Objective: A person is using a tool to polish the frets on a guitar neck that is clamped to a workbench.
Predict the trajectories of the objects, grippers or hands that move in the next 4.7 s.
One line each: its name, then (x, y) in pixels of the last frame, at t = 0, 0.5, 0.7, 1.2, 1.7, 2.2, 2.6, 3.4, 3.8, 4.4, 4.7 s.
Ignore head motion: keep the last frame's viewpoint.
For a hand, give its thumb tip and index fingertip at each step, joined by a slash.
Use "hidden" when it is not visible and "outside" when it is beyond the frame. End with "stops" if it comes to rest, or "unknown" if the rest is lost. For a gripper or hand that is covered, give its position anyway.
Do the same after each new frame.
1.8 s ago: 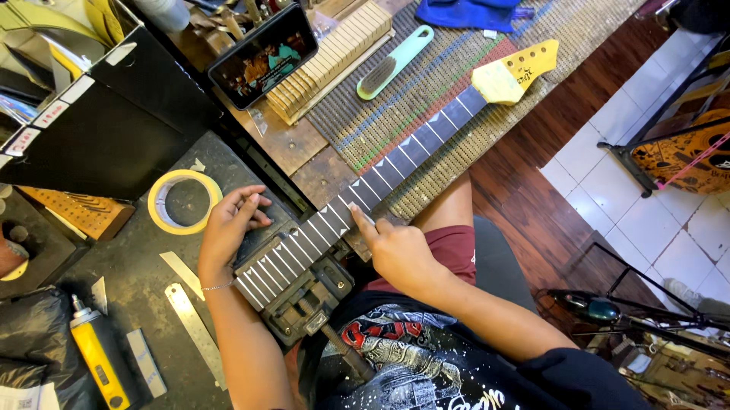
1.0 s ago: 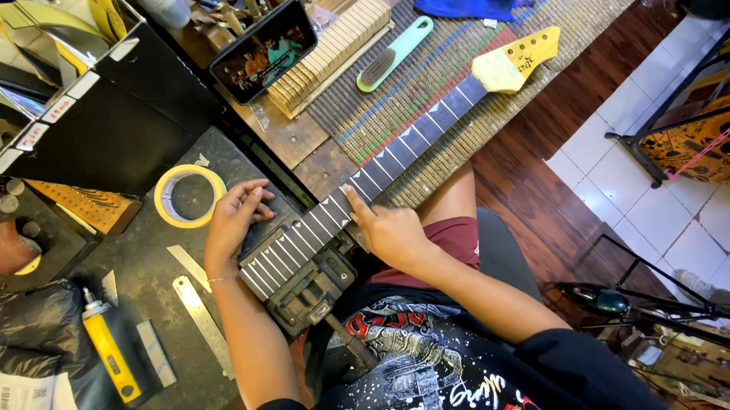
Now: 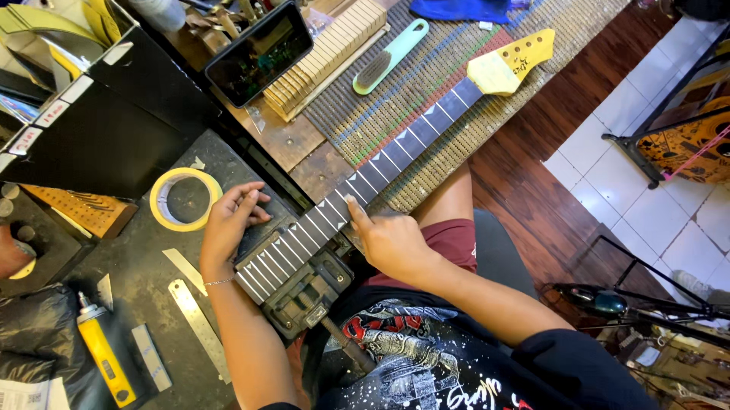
small metal fret file: (350, 200) (345, 196) (349, 200) (344, 194) (355, 205) (345, 184) (350, 190) (356, 196) (368, 229) (352, 202) (356, 198)
right hand: (359, 227)/(348, 202) (358, 226)/(346, 200) (358, 227)/(346, 201) (357, 223)/(345, 195) (361, 230)/(349, 204) (354, 217)/(349, 188) (358, 217)/(353, 189) (363, 223)/(355, 194) (379, 244)/(370, 220) (368, 225)/(353, 204) (370, 220)/(356, 206)

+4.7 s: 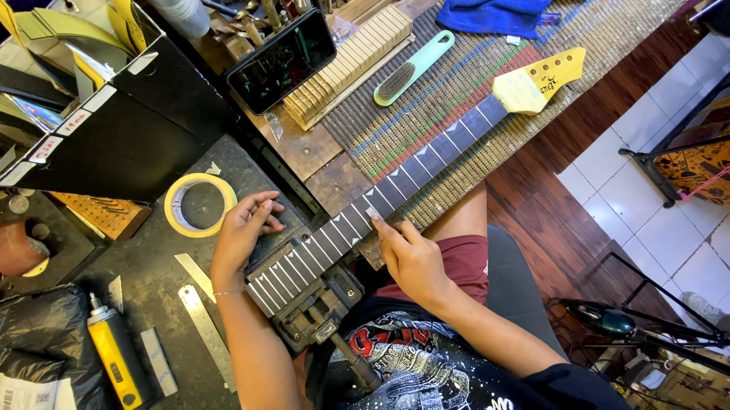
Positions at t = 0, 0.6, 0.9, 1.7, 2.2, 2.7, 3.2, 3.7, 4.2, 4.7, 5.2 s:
small metal fret file: (373, 214) (371, 211) (369, 210) (370, 208) (358, 193) (377, 219) (370, 221) (355, 204) (355, 203) (358, 208) (367, 216)
right hand: (386, 237)/(373, 223) (384, 234)/(369, 210) (382, 237)/(367, 211) (382, 237)/(367, 210) (372, 225)/(361, 201) (392, 247)/(380, 225) (385, 246)/(370, 220) (376, 235)/(360, 210) (373, 237)/(359, 213) (377, 237)/(359, 215) (381, 244)/(362, 219)

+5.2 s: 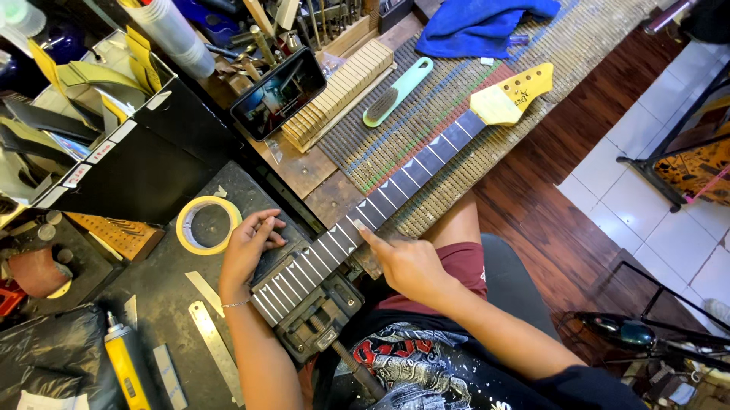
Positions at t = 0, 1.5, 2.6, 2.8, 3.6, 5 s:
right hand: (374, 251)/(355, 228) (375, 246)/(355, 225) (375, 255)/(355, 228) (367, 249)/(350, 224) (367, 244)/(360, 217) (384, 259)/(372, 237)

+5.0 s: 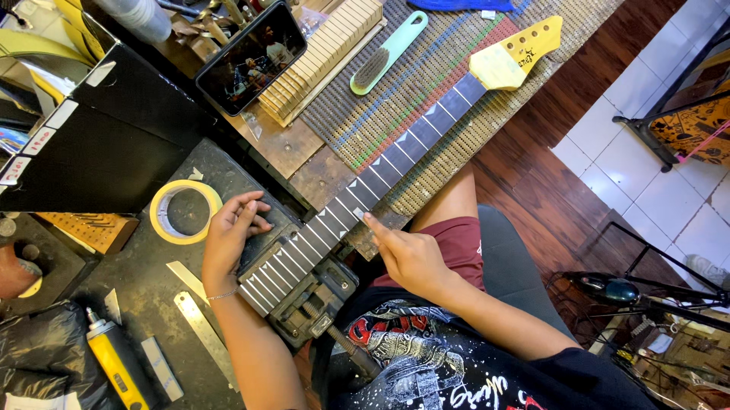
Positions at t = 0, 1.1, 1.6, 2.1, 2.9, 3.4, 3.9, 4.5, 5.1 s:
small metal fret file: (360, 214) (338, 192) (367, 213) (353, 204) (356, 201) (386, 228) (392, 216) (366, 196) (355, 189)
right hand: (380, 242)/(366, 219) (359, 227)/(344, 202) (394, 244)/(375, 220) (361, 229)/(350, 204) (373, 231)/(354, 199) (406, 252)/(389, 230) (408, 219)/(387, 214) (379, 214)/(373, 197) (374, 217)/(364, 199)

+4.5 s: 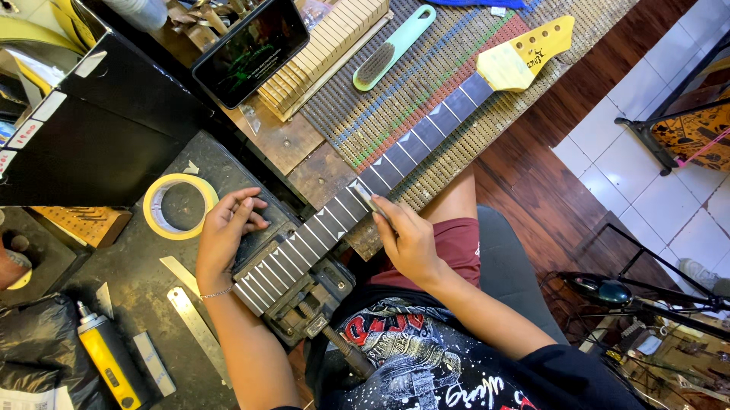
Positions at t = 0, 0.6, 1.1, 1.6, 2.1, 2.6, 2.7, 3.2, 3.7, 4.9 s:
small metal fret file: (365, 197) (354, 189) (356, 190) (357, 192) (349, 186) (357, 191) (359, 196) (351, 188) (358, 194) (366, 190)
right hand: (378, 215)/(373, 199) (373, 218)/(363, 200) (380, 224)/(360, 196) (381, 220)/(358, 195) (376, 214)/(350, 190) (385, 222)/(356, 195) (387, 223)/(359, 198) (382, 223)/(357, 197) (382, 229)/(361, 204) (385, 228)/(368, 193)

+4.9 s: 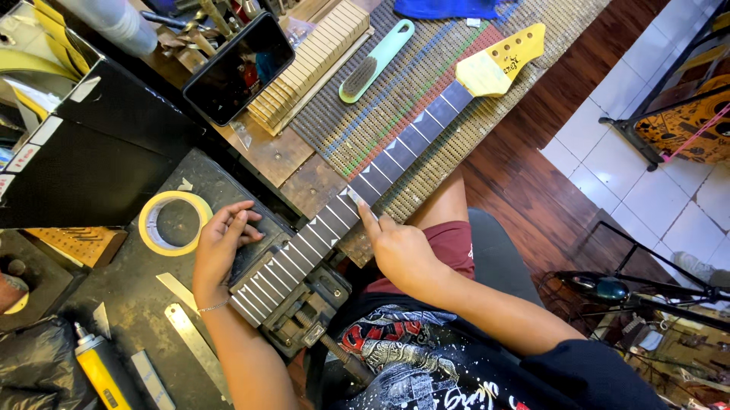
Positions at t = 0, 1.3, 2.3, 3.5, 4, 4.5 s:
small metal fret file: (356, 198) (344, 187) (348, 193) (353, 198) (348, 193) (342, 189)
right hand: (376, 234)/(358, 200) (370, 223)/(351, 192) stops

